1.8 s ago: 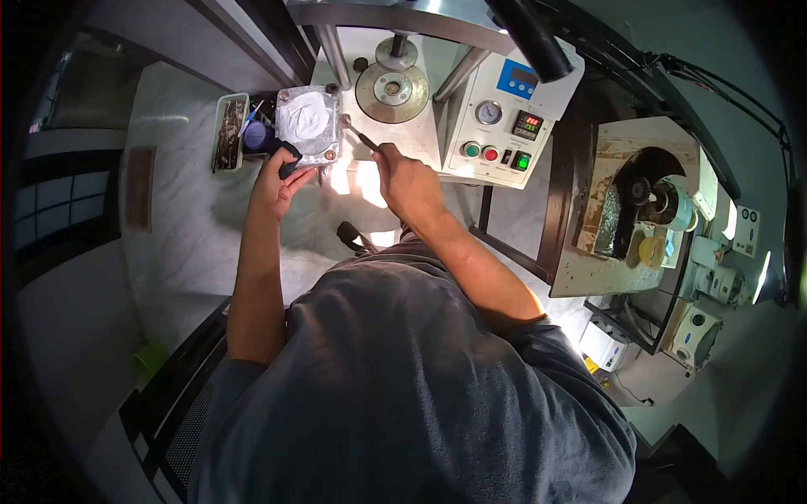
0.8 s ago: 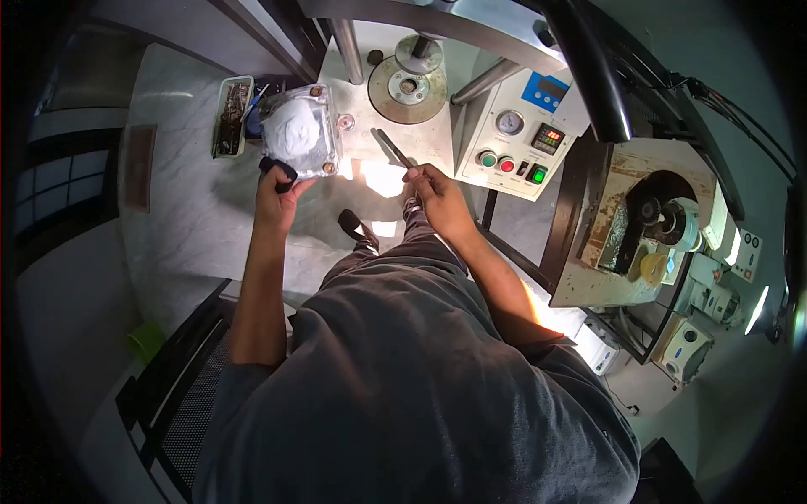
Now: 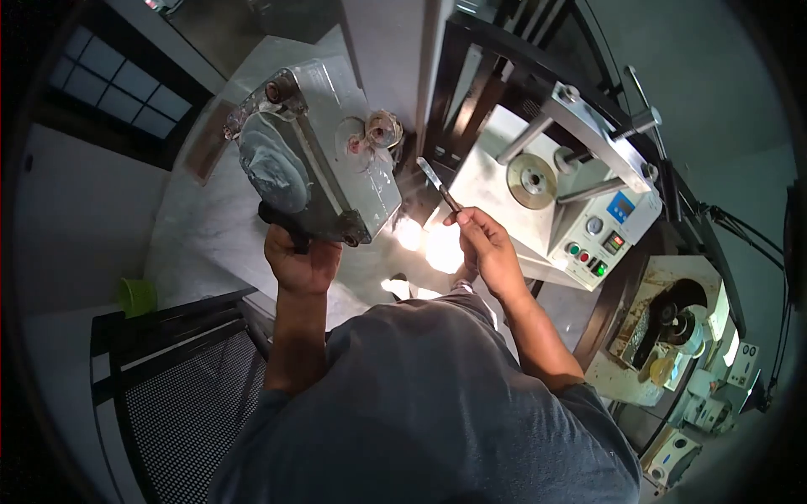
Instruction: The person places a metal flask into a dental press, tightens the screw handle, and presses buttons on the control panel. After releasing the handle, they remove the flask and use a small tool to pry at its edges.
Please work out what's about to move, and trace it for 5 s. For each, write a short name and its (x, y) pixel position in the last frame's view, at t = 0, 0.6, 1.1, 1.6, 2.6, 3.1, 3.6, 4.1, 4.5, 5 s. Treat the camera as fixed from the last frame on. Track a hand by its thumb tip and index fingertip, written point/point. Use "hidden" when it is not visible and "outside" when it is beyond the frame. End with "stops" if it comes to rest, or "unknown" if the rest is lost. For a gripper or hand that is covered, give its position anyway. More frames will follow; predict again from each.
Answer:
square metal dental flask with plaster: (309, 154) (167, 118) (141, 62) outside outside outside outside outside outside outside
small knife with dark handle: (443, 190) (328, 169) (229, 75) (278, 40) outside outside outside outside outside outside
left hand: (284, 225)/(291, 181) (158, 174)/(154, 161) (125, 95)/(131, 78) (171, 13)/(170, 17) outside outside outside outside outside outside
right hand: (463, 214)/(449, 223) (344, 174)/(341, 186) (235, 72)/(236, 83) (278, 39)/(275, 45) (348, 1)/(352, 3) outside outside outside outside outside

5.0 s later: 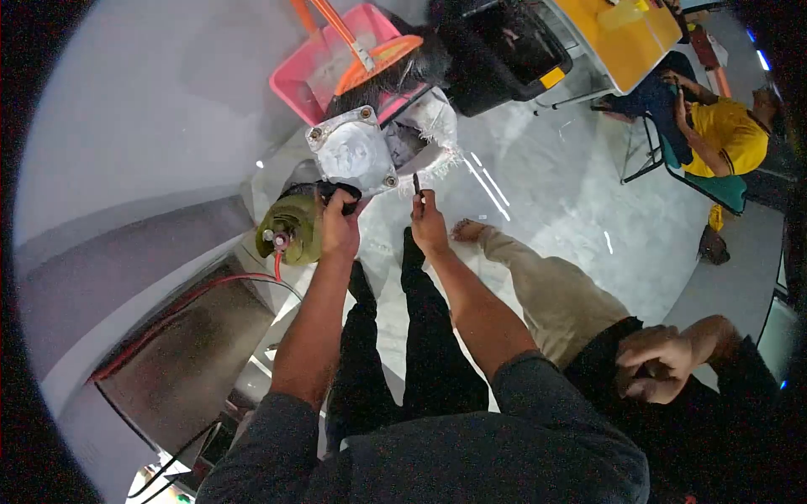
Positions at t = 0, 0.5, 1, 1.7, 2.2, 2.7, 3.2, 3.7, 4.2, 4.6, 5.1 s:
square metal dental flask with plaster: (353, 154) (310, 212) (288, 348) (303, 482) (300, 491) (299, 490) stops
small knife with dark handle: (416, 184) (425, 211) (420, 314) (372, 327) (288, 463) (293, 471) (297, 470) (300, 457) stops
left hand: (346, 193)/(341, 183) (310, 245)/(293, 234) (301, 375)/(295, 368) (333, 498)/(312, 483) outside/(308, 490) outside/(307, 490) (332, 503)/(303, 485) stops
right hand: (414, 194)/(420, 192) (422, 225)/(428, 210) (571, 420)/(505, 407) (386, 334)/(389, 330) (312, 468)/(314, 460) (320, 478)/(318, 467) (323, 476)/(320, 464) (322, 464)/(322, 450) (323, 468)/(322, 454) stops

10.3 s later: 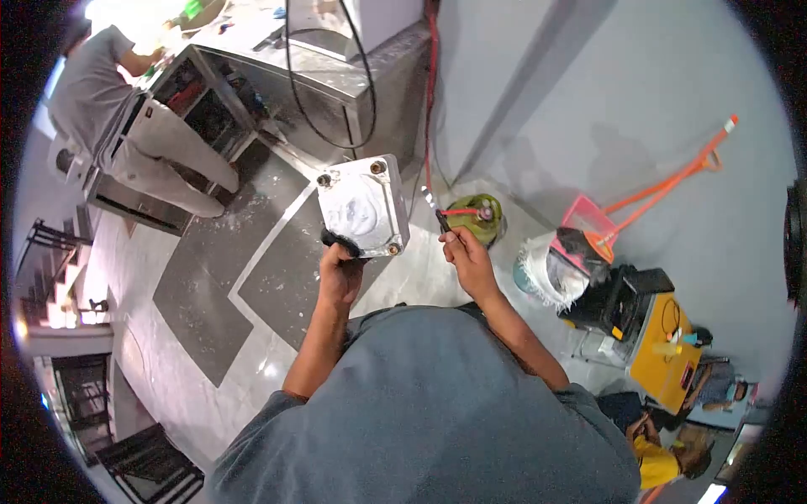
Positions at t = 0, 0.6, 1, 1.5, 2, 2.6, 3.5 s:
square metal dental flask with plaster: (362, 208) (339, 204) (319, 203) (298, 184) (286, 168) (286, 160) (280, 153)
small knife with dark handle: (439, 215) (495, 261) (410, 198) (324, 157) (315, 150) (317, 144) (311, 138)
left hand: (345, 250)/(349, 217) (336, 240)/(330, 216) (327, 239)/(315, 220) (301, 215)/(295, 204) (284, 199)/(283, 195) (286, 191)/(279, 181) (278, 185)/(276, 180)
right hand: (448, 235)/(443, 239) (492, 262)/(490, 266) (419, 204)/(417, 199) (349, 161)/(340, 150) (336, 156)/(328, 143) (335, 152)/(327, 139) (329, 146)/(320, 133)

